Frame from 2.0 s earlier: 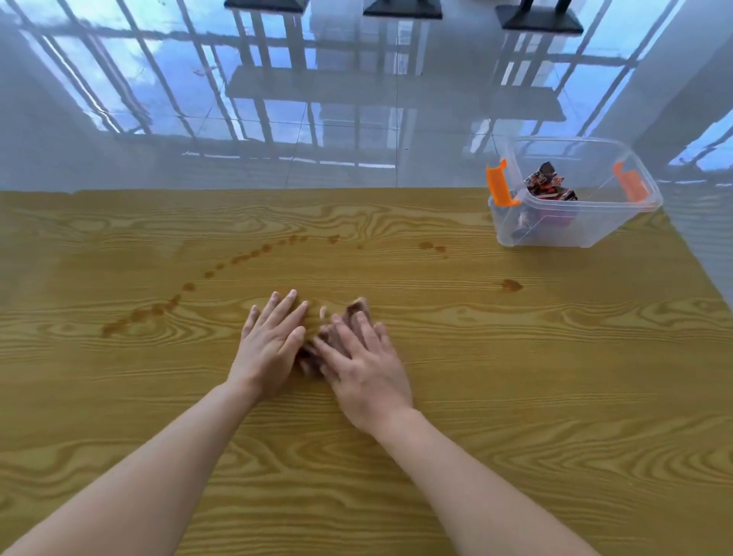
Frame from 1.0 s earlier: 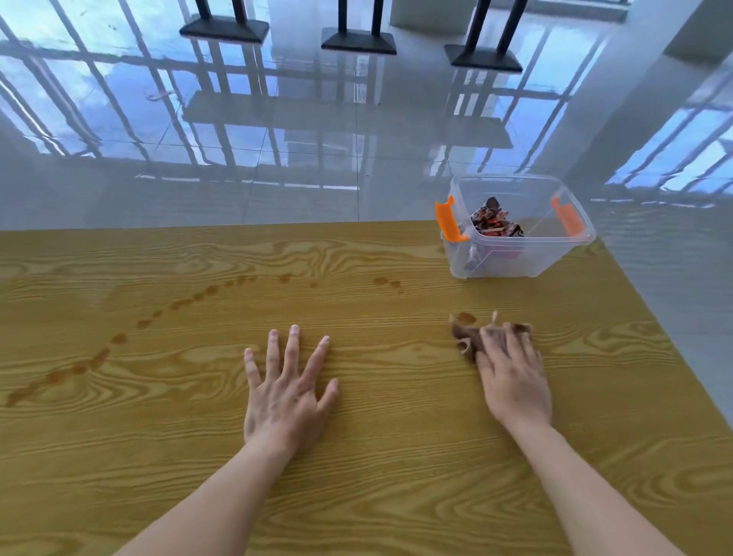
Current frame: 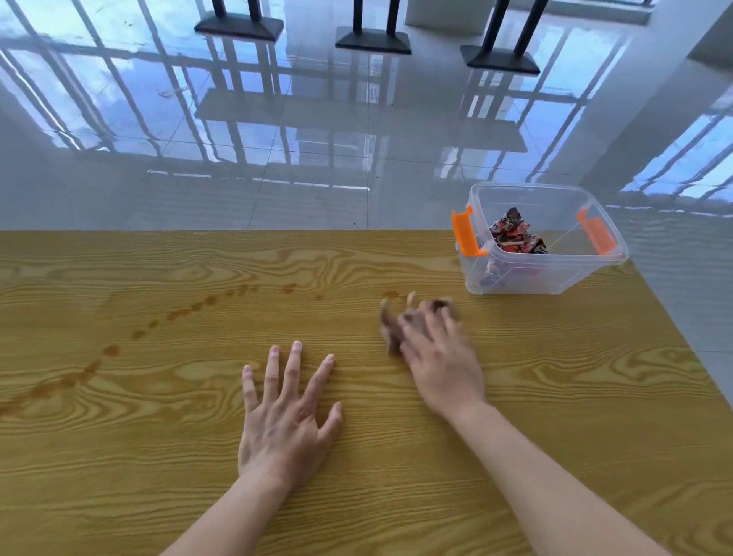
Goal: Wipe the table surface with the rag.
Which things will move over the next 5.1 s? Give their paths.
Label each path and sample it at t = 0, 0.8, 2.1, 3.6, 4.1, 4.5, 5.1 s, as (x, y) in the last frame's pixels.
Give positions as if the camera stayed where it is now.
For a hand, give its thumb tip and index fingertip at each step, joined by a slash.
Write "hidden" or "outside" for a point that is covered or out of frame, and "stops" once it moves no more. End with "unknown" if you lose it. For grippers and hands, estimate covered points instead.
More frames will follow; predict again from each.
brown rag: (412, 323) (391, 274) (288, 302) (260, 296) (258, 290) (233, 268) (139, 310)
left hand: (338, 405)/(325, 357) (339, 403)/(327, 357) (230, 421)/(215, 375) (153, 460)/(146, 405) (153, 462)/(144, 406) (161, 463)/(153, 409) (159, 459)/(148, 407)
right hand: (407, 344)/(405, 319) (379, 286)/(380, 266) (290, 318)/(285, 294) (248, 313)/(250, 288) (241, 308)/(245, 283) (224, 279)/(230, 257) (132, 329)/(127, 305)

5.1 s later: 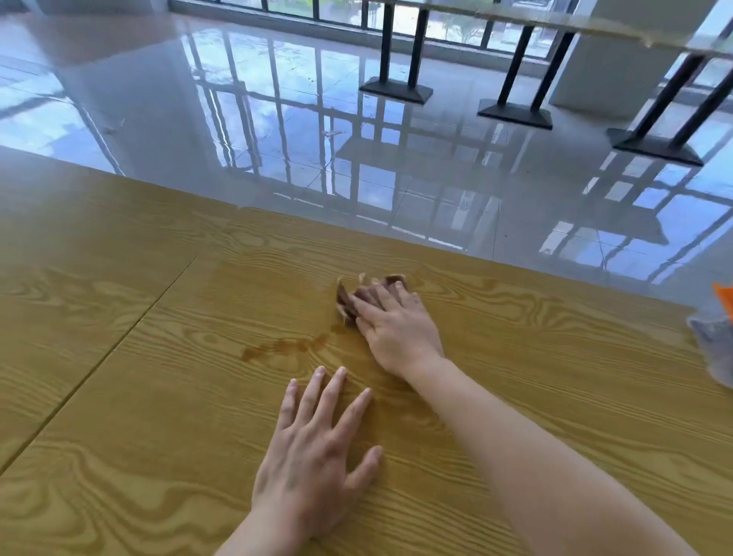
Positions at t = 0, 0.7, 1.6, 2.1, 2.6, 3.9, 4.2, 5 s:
brown rag: (368, 298) (355, 332) (282, 409) (310, 350) (366, 395) (444, 500) (331, 423) (312, 388)
left hand: (378, 450)/(366, 393) (248, 408)/(225, 352) (204, 418)/(181, 363) (204, 420)/(182, 366) (203, 424)/(192, 371) (330, 474)/(324, 413) (317, 453)/(315, 390) (279, 421)/(295, 381)
right hand: (361, 314)/(355, 291) (354, 350)/(349, 321) (289, 436)/(280, 398) (316, 373)/(309, 342) (373, 424)/(364, 390) (461, 542)/(441, 491) (348, 437)/(330, 391) (343, 442)/(327, 397)

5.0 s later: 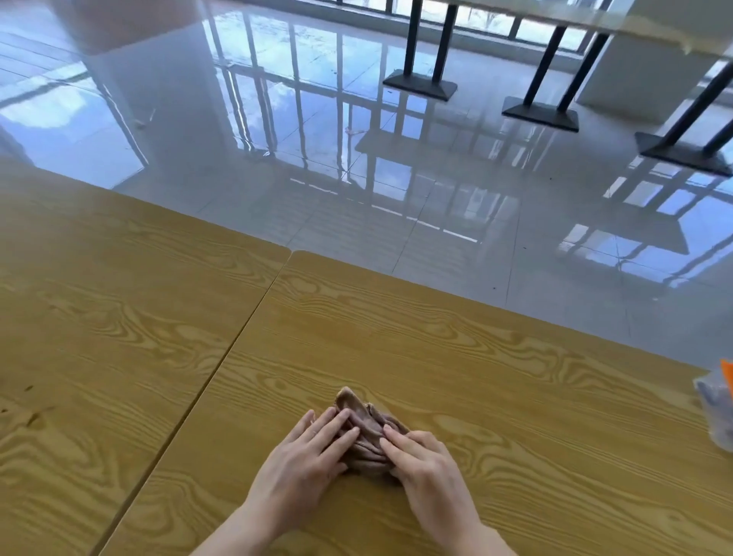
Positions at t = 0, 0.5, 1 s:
brown rag: (368, 433) (315, 353) (303, 323)
left hand: (343, 462)/(354, 427) (289, 372)/(297, 353) (268, 347)/(286, 324)
right hand: (393, 481)/(381, 443) (345, 372)/(327, 351) (329, 337)/(312, 322)

